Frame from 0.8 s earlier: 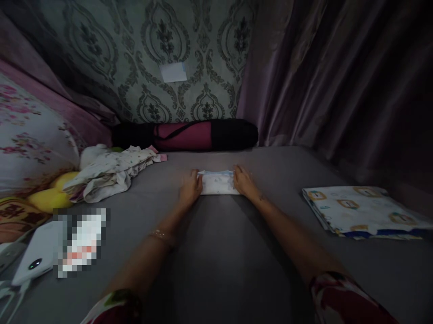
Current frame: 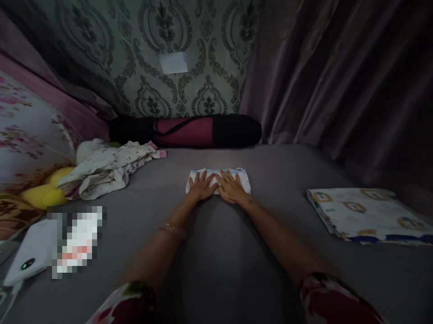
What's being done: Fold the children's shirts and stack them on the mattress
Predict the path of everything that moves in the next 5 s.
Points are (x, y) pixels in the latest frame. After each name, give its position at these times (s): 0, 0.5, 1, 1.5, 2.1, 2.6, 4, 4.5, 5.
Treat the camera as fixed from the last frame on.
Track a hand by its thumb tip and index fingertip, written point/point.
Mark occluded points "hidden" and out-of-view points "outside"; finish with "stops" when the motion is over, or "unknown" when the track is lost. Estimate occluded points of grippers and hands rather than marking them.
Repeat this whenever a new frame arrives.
left hand: (218, 183)/(213, 174) (215, 180)/(213, 174) (215, 179)/(213, 173) (213, 177)/(210, 170) (211, 177)/(205, 171) (205, 178)/(200, 172) (192, 178)/(194, 173) (191, 178)/(194, 174) unknown
right hand: (219, 186)/(216, 174) (218, 182)/(218, 174) (218, 182)/(216, 173) (220, 179)/(220, 169) (222, 179)/(223, 170) (228, 179)/(232, 171) (222, 174)/(225, 166) (212, 179)/(214, 172) (204, 182)/(206, 172)

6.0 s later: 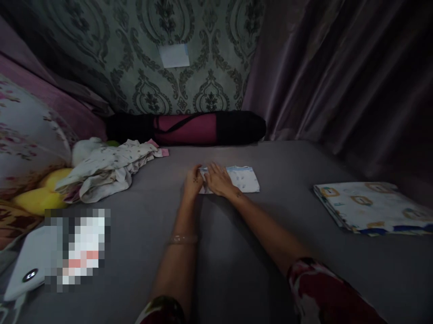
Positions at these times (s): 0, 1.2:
right hand: (207, 175)/(208, 166) (244, 172)/(240, 168)

